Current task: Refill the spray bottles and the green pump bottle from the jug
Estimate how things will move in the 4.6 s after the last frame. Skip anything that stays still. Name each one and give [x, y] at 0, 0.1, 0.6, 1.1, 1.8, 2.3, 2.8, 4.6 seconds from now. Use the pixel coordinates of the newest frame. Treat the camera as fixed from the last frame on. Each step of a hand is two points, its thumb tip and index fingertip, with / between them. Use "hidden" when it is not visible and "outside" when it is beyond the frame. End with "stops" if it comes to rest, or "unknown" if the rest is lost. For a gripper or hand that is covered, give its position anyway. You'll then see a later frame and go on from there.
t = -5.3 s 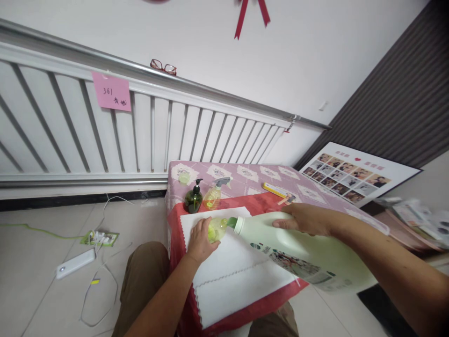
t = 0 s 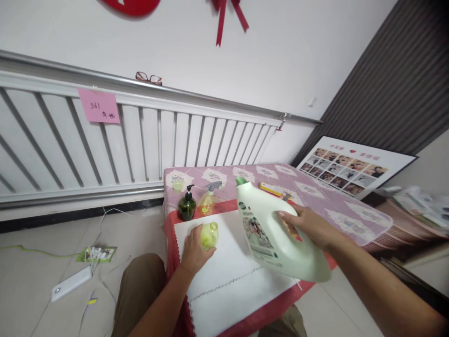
pale green detergent jug: [275, 234] [266, 224] [241, 210] [245, 206] stops
yellow-green clear spray bottle: [208, 236] [209, 236] [209, 237] [207, 238] [207, 239] [208, 239] [217, 249] [221, 254]
grey trigger spray head: hidden hidden [269, 241] [264, 239] [280, 232] [288, 218] [297, 221] [246, 227]
left hand: [210, 247]/[202, 224] [210, 247]/[203, 225] [210, 247]/[202, 225] [210, 247]/[200, 226] [210, 248]/[201, 225] [211, 248]/[202, 225] [221, 261]/[212, 234] [227, 267]/[217, 236]
right hand: [276, 211]/[278, 218] [272, 209]/[273, 213] [244, 212]/[246, 212] [258, 239]/[258, 234] [277, 237]/[274, 234] [275, 231]/[272, 224] [275, 232]/[273, 223] [240, 238]/[233, 229]

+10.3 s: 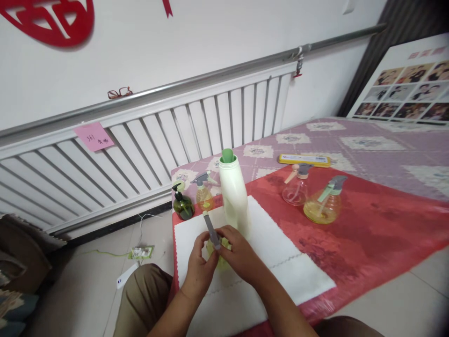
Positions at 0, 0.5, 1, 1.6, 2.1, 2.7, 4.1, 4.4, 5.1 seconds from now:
yellow-green clear spray bottle: [220, 259] [219, 256] [221, 258] [221, 255] [223, 253] [222, 253] [219, 253] [215, 252] [238, 265]
grey trigger spray head: [213, 231] [212, 231] [212, 233] [213, 233] [213, 234] [213, 234] [213, 232] [204, 226] [230, 238]
left hand: [217, 247]/[212, 232] [217, 246]/[215, 235] [218, 244]/[216, 227] [217, 244]/[219, 228] [221, 242]/[215, 232] [220, 244]/[218, 230] [225, 265]/[213, 241] [222, 263]/[207, 235] [244, 280]/[227, 246]
right hand: [219, 245]/[209, 236] [218, 246]/[214, 239] [219, 247]/[213, 235] [227, 233]/[223, 222] [227, 229]/[224, 230] [228, 230]/[224, 231] [237, 235]/[234, 221] [248, 252]/[247, 254] [243, 294]/[231, 245]

